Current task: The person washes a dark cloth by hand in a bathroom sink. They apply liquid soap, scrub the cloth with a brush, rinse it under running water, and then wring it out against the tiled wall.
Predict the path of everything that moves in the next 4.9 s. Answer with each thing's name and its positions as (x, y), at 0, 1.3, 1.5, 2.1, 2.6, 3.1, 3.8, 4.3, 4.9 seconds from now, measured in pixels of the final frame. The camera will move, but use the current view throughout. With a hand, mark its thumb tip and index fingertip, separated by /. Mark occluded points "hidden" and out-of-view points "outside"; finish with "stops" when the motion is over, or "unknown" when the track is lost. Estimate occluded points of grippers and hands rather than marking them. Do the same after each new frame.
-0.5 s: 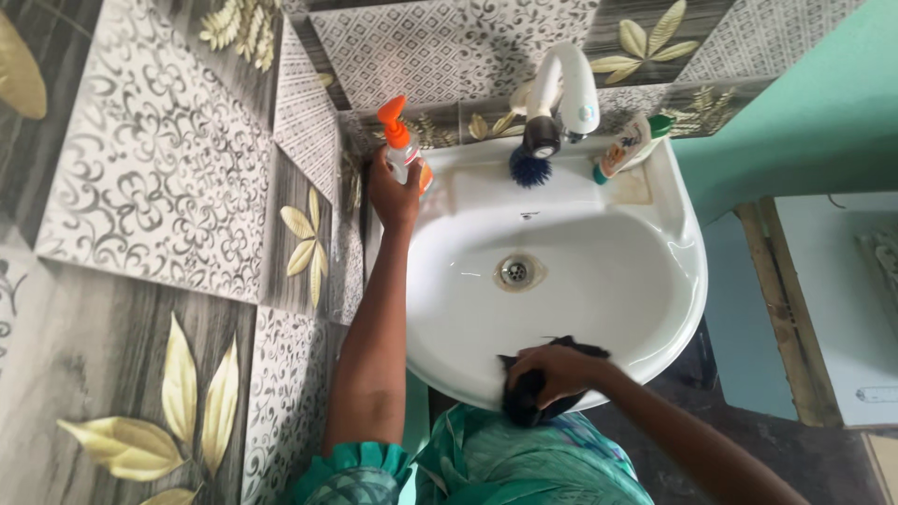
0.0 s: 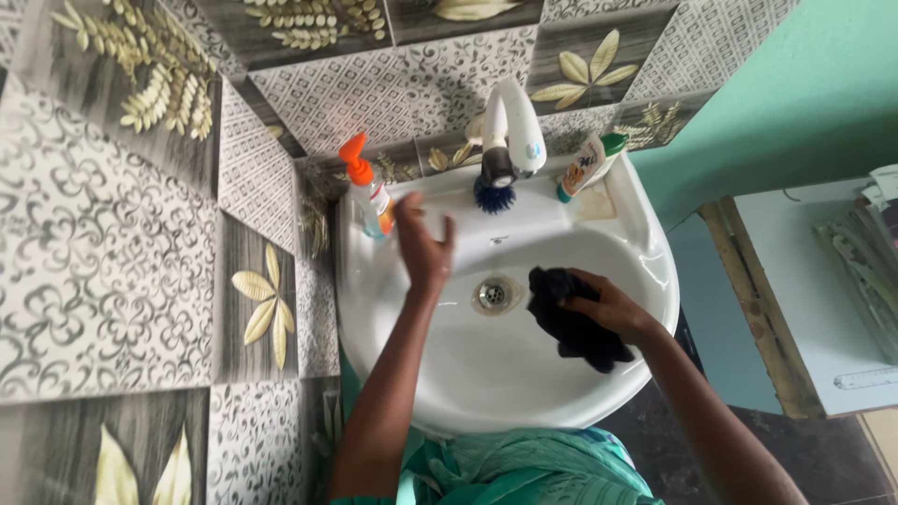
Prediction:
black cloth: (572, 320) (468, 215) (460, 232) (527, 245) (578, 277) (624, 239) (596, 194) (554, 197) (586, 208)
blue scrub brush: (492, 194) (380, 186) (389, 205) (442, 211) (488, 212) (500, 197) stops
green-capped white bottle and tube: (589, 166) (589, 166) (589, 166) (589, 166) (589, 166) (591, 164) (585, 130) (573, 103) (574, 107)
left hand: (447, 214)/(408, 196) (417, 182)/(339, 158) (421, 202)/(349, 176) (471, 215)/(411, 183) (513, 230)/(469, 189) (606, 201)/(570, 153) (604, 117)/(596, 102) (598, 97)/(585, 76) (593, 109)/(576, 84)
right hand: (563, 304)/(556, 277) (420, 255)/(421, 220) (433, 244)/(431, 220) (513, 242)/(518, 212) (570, 257)/(574, 231) (586, 258)/(605, 210) (597, 174)/(619, 150) (527, 208)/(524, 184) (607, 188)/(622, 148)

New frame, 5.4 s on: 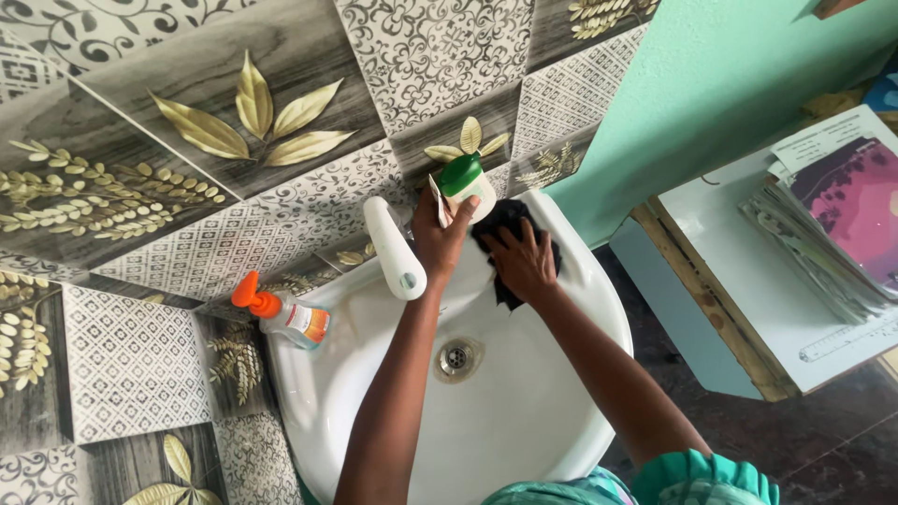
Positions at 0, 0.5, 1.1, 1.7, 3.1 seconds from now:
black cloth: (515, 247) (563, 241) (619, 337) (636, 381) (410, 502)
green-capped white bottle and tube: (462, 191) (487, 204) (519, 219) (534, 232) (534, 232)
left hand: (476, 199)/(455, 170) (499, 213)/(480, 195) (533, 231)/(514, 222) (533, 279)/(481, 239) (326, 460)/(329, 436)
right hand: (496, 255)/(486, 234) (546, 251)/(551, 208) (609, 331)/(638, 303) (602, 374)/(643, 346) outside

